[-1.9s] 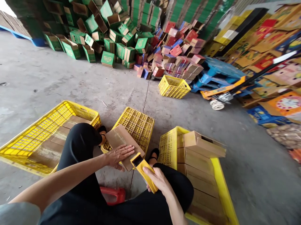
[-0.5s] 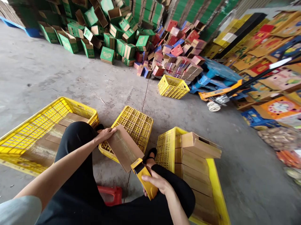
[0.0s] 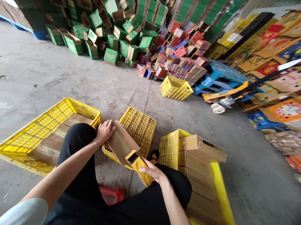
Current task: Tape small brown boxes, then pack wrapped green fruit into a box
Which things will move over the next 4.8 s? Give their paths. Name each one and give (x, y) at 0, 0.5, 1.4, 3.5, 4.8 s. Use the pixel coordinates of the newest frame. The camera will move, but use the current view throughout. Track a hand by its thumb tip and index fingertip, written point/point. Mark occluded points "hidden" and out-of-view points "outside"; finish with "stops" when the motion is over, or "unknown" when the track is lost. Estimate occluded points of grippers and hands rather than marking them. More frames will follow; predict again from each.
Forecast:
small brown cardboard box: (122, 144) (120, 141) (122, 141) (132, 158) (129, 149)
yellow tape dispenser: (139, 167) (140, 170) (144, 176) (156, 172) (148, 163)
left hand: (115, 128)/(114, 123) (125, 172)/(134, 153) (126, 176)/(137, 158) (125, 141)/(131, 137) (122, 151)/(132, 143)
right hand: (140, 170)/(136, 158) (140, 169)/(138, 162) (145, 176)/(142, 165) (155, 168)/(151, 159) (147, 159)/(144, 158)

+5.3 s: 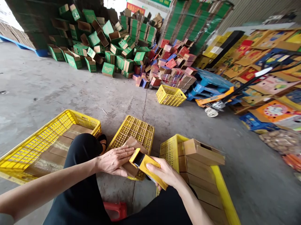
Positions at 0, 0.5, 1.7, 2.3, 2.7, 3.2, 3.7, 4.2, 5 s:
small brown cardboard box: (131, 155) (131, 154) (131, 155) (131, 154) (132, 154) (130, 156) (134, 167) (128, 165) (129, 165)
yellow tape dispenser: (148, 167) (147, 167) (157, 176) (157, 175) (163, 182) (154, 178) (152, 171) (128, 157) (131, 160)
left hand: (127, 176)/(137, 154) (126, 168)/(136, 153) (125, 176)/(134, 156) (132, 181)/(142, 158) (133, 179)/(142, 158) (126, 144)/(127, 135) (121, 144)/(129, 150) (118, 140)/(121, 143) (123, 150)/(123, 138)
right hand: (147, 164)/(144, 164) (145, 164)/(142, 162) (154, 171)/(152, 165) (156, 171)/(152, 163) (163, 178)/(157, 169) (153, 174)/(149, 170) (150, 168)/(148, 163) (124, 153)/(124, 157) (127, 155)/(126, 157)

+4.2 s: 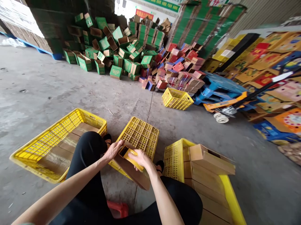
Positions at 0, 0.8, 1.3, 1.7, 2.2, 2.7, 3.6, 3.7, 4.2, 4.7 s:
small brown cardboard box: (132, 166) (133, 166) (135, 167) (136, 167) (136, 168) (137, 166) (135, 166) (136, 166) (130, 160) (131, 160)
yellow tape dispenser: (132, 157) (135, 160) (136, 160) (137, 161) (141, 167) (145, 169) (150, 175) (149, 175) (143, 169) (144, 170)
left hand: (123, 140)/(126, 143) (128, 150)/(128, 138) (124, 168)/(127, 148) (124, 172)/(128, 149) (125, 175)/(131, 152) (127, 175)/(133, 153) (129, 178)/(137, 157) (129, 177)/(138, 157) (126, 173)/(135, 152) (129, 175)/(137, 155)
right hand: (129, 153)/(129, 157) (131, 155)/(130, 157) (133, 157)/(133, 160) (135, 158)/(134, 160) (140, 163)/(137, 163) (143, 165)/(141, 166) (148, 170)/(146, 168) (148, 171)/(147, 168) (141, 163)/(140, 166) (143, 166)/(142, 168)

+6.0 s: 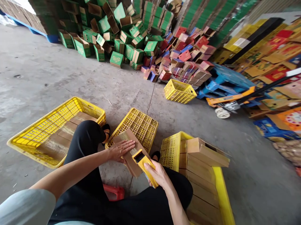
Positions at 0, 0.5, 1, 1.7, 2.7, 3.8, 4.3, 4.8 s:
small brown cardboard box: (131, 151) (130, 151) (125, 142) stops
yellow tape dispenser: (145, 167) (144, 167) (136, 156) (139, 161) (142, 167) (146, 173) (148, 179) (148, 180)
left hand: (127, 164)/(136, 146) (124, 162)/(135, 150) (124, 162)/(132, 142) (125, 165)/(134, 147) (126, 169)/(136, 152) (126, 172)/(138, 155) (127, 172)/(138, 155) (127, 175)/(140, 159)
right hand: (144, 163)/(143, 163) (143, 162)/(141, 162) (135, 151)/(135, 155) (137, 157)/(137, 159) (141, 163)/(139, 161) (144, 168)/(142, 166) (148, 174)/(146, 170) (149, 175)/(146, 171)

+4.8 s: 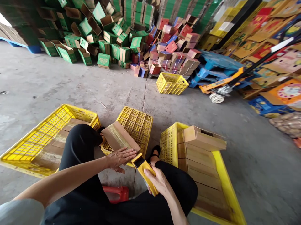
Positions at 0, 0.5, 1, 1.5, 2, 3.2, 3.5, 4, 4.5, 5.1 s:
small brown cardboard box: (120, 141) (120, 141) (120, 140) (120, 139) (120, 140) (125, 146) stops
yellow tape dispenser: (145, 173) (152, 182) (147, 174) (143, 169) (150, 153) (144, 132) stops
left hand: (125, 172)/(136, 155) (125, 173)/(136, 156) (125, 175)/(136, 156) (126, 177)/(136, 156) (127, 176)/(137, 157) (141, 160)/(145, 145) (124, 154)/(126, 143) (124, 153)/(127, 144) (118, 156)/(124, 143) (116, 155)/(121, 143)
right hand: (145, 168)/(143, 165) (150, 176)/(149, 175) (144, 167)/(145, 172) (139, 162)/(140, 167) (152, 152)/(154, 152) (148, 147)/(145, 144) (141, 147)/(146, 143) (127, 150)/(132, 143) (127, 151)/(132, 143) (123, 155)/(121, 146)

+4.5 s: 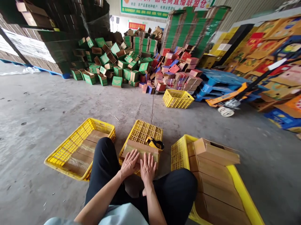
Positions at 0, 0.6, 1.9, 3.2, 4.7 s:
left hand: (134, 165)/(139, 153) (132, 164)/(137, 153) (125, 163)/(131, 153) (137, 158)/(142, 152) (137, 156)/(140, 149)
right hand: (142, 160)/(145, 153) (138, 164)/(137, 156) (146, 165)/(147, 159) (142, 157)/(141, 152) (143, 158)/(141, 150)

